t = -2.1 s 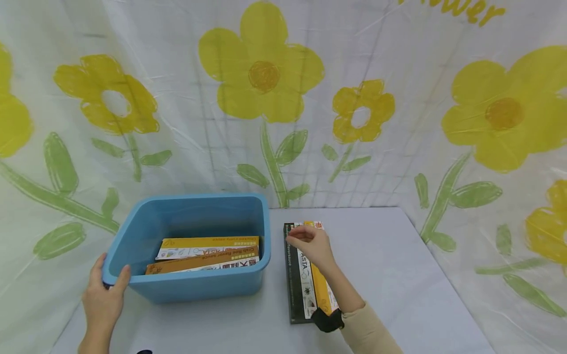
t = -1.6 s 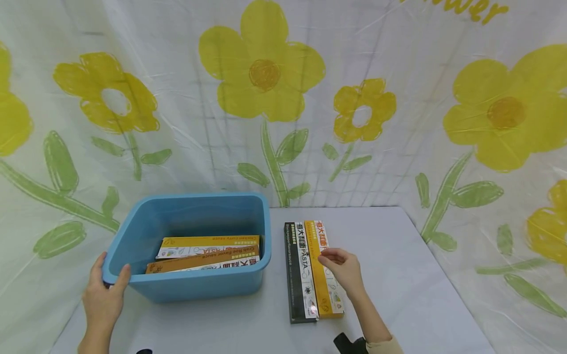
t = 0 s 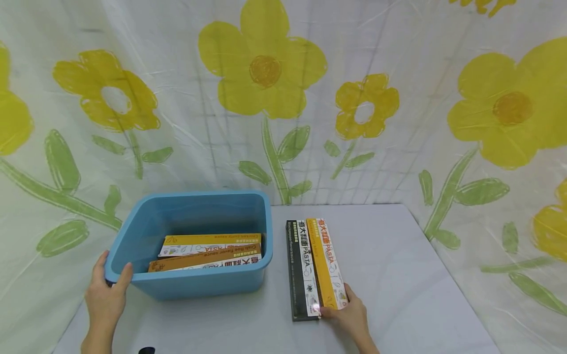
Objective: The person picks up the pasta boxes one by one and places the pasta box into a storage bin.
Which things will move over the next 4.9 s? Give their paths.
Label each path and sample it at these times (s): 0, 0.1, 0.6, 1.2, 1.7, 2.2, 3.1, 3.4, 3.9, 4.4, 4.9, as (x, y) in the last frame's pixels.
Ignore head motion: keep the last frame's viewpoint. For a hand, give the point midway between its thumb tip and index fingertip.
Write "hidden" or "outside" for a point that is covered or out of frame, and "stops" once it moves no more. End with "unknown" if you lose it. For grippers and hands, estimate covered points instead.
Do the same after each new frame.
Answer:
yellow and white pasta box: (326, 264) (329, 263) (331, 259) (335, 254) (342, 241) (343, 231) (329, 213) (316, 210) (280, 214) (247, 219) (226, 222)
right hand: (330, 297) (334, 297) (338, 293) (346, 284) (354, 270) (359, 259) (353, 236) (342, 228) (311, 223) (280, 220) (257, 221)

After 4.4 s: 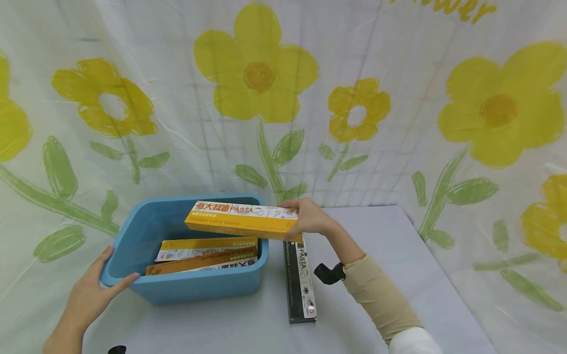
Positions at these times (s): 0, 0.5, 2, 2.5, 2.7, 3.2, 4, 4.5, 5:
yellow and white pasta box: (243, 220) (222, 224) (201, 234) (203, 239) stops
right hand: (276, 222) (253, 223) (216, 225) (217, 220) (219, 214) (239, 194) (304, 247) (294, 286) (295, 301)

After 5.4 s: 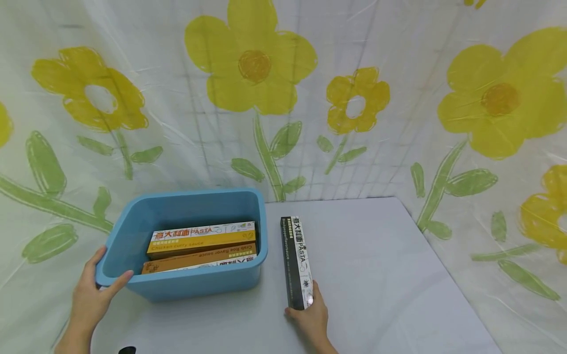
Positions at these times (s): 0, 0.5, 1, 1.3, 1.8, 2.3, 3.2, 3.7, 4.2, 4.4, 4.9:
black and white pasta box: (297, 262) (298, 261) (299, 259) (304, 257) (315, 237) (313, 220) (286, 199) (250, 204) (218, 225) (211, 234) (195, 251)
right hand: (296, 296) (298, 295) (300, 293) (305, 290) (319, 272) (321, 259) (310, 234) (288, 225) (265, 230) (256, 232) (224, 242)

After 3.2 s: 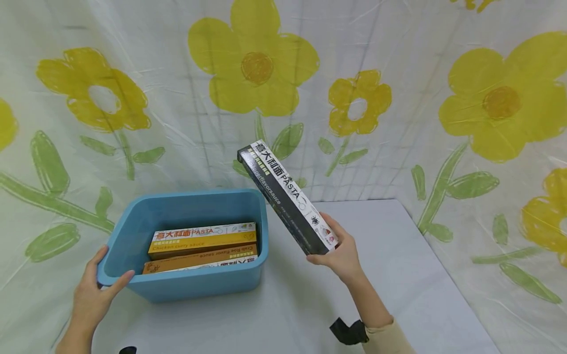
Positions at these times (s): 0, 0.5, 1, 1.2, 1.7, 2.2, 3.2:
black and white pasta box: (287, 200) (251, 205) (220, 225) (212, 234) (196, 251) (189, 254) (195, 259)
right hand: (310, 235) (289, 226) (266, 231) (257, 233) (225, 242) (217, 243) (239, 225)

